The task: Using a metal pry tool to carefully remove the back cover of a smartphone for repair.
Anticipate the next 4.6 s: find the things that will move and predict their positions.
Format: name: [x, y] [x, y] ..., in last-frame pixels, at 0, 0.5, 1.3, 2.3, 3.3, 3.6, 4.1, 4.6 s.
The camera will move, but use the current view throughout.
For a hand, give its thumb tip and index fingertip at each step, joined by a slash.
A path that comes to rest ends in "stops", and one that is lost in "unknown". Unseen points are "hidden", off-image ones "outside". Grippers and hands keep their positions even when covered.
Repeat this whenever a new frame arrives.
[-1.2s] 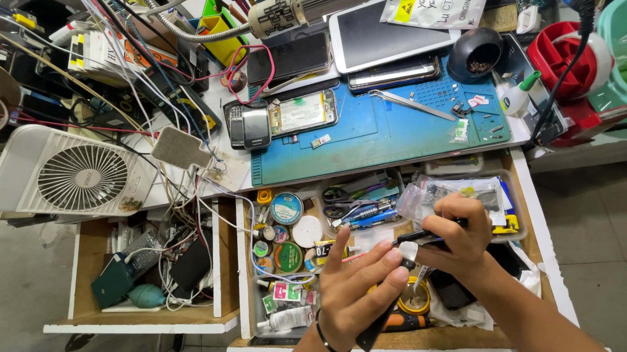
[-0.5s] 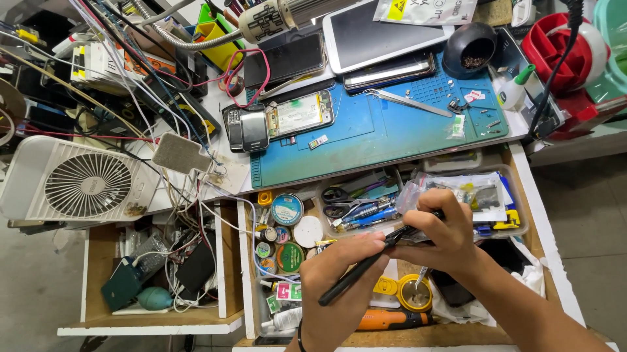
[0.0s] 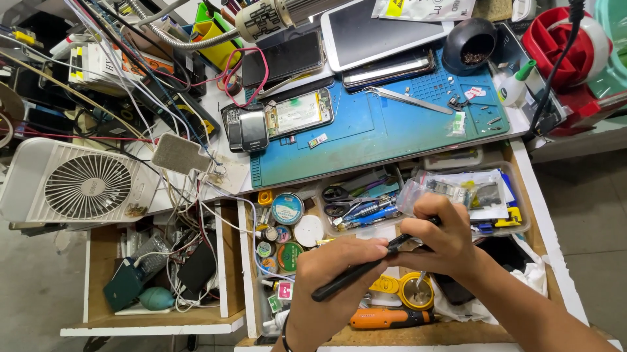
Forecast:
black smartphone: [415, 235] [408, 233] [412, 230] [406, 235] [417, 207] [441, 198] [404, 205] [391, 213]
black-handled pry tool: [348, 277] [345, 293] [349, 282] [371, 302] [329, 232] [322, 219] [346, 207] [346, 207]
thin flat metal strip: hidden hidden hidden hidden [350, 234] [392, 216] [369, 259] hidden
left hand: [382, 264]/[384, 249] [378, 270]/[375, 258] [383, 262]/[382, 248] [389, 280]/[393, 258] unknown
right hand: [382, 262]/[403, 228] [372, 248]/[399, 222] [377, 250]/[403, 217] [405, 232]/[398, 225] [385, 227]/[416, 191] [421, 190]/[449, 165] [394, 215]/[409, 192] [395, 220]/[418, 218]

